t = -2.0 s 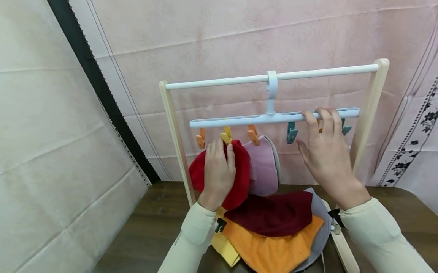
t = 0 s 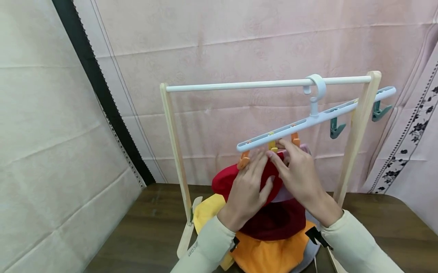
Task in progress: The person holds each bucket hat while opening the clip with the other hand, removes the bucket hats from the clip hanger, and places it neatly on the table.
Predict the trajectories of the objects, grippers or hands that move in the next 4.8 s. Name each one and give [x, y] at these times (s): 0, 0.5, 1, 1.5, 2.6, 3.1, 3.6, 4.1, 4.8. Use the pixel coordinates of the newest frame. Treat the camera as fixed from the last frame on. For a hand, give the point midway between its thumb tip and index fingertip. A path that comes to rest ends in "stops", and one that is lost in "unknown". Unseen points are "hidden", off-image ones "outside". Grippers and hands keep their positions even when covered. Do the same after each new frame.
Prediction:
red bucket hat: [248, 180] [260, 183] [267, 184] [271, 185] [262, 188] [247, 196] [249, 198] [258, 213] [242, 204]
light blue clip hanger: [314, 120] [322, 119] [325, 119] stops
left hand: [269, 166] [249, 166] [263, 171] [265, 174] [252, 183] [239, 186] [233, 183] [230, 211] [219, 202]
right hand: [268, 148] [274, 146] [280, 144] [281, 144] [284, 141] [272, 171] [264, 182] [289, 187] [274, 190]

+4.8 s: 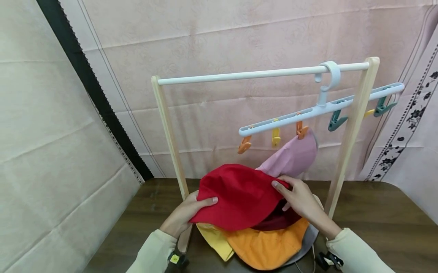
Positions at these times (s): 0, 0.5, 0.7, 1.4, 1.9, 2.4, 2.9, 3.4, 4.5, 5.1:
red bucket hat: [239, 197] [241, 193] [242, 196] [239, 189] [244, 186] [242, 189] [244, 191] [242, 199] stops
pink bucket hat: [293, 157] [293, 157] [293, 157] [293, 157] [293, 157] [293, 157] [293, 157] [294, 164] [287, 175] [275, 177]
light blue clip hanger: [321, 109] [321, 109] [321, 109] [321, 109] [321, 109] [321, 109] [321, 109] [321, 109] [321, 109] [300, 114]
left hand: [216, 196] [211, 191] [211, 191] [204, 171] [215, 178] [226, 189] [232, 190] [262, 168] [270, 158] [258, 163]
right hand: [270, 183] [271, 192] [271, 194] [263, 195] [273, 183] [273, 194] [295, 170] [309, 141] [279, 135] [271, 131]

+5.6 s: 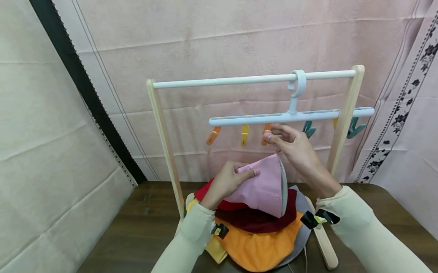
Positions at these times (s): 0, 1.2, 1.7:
pink bucket hat: [261, 185] [267, 174] [274, 168]
left hand: [248, 176] [237, 174] [244, 188]
right hand: [265, 130] [288, 147] [299, 136]

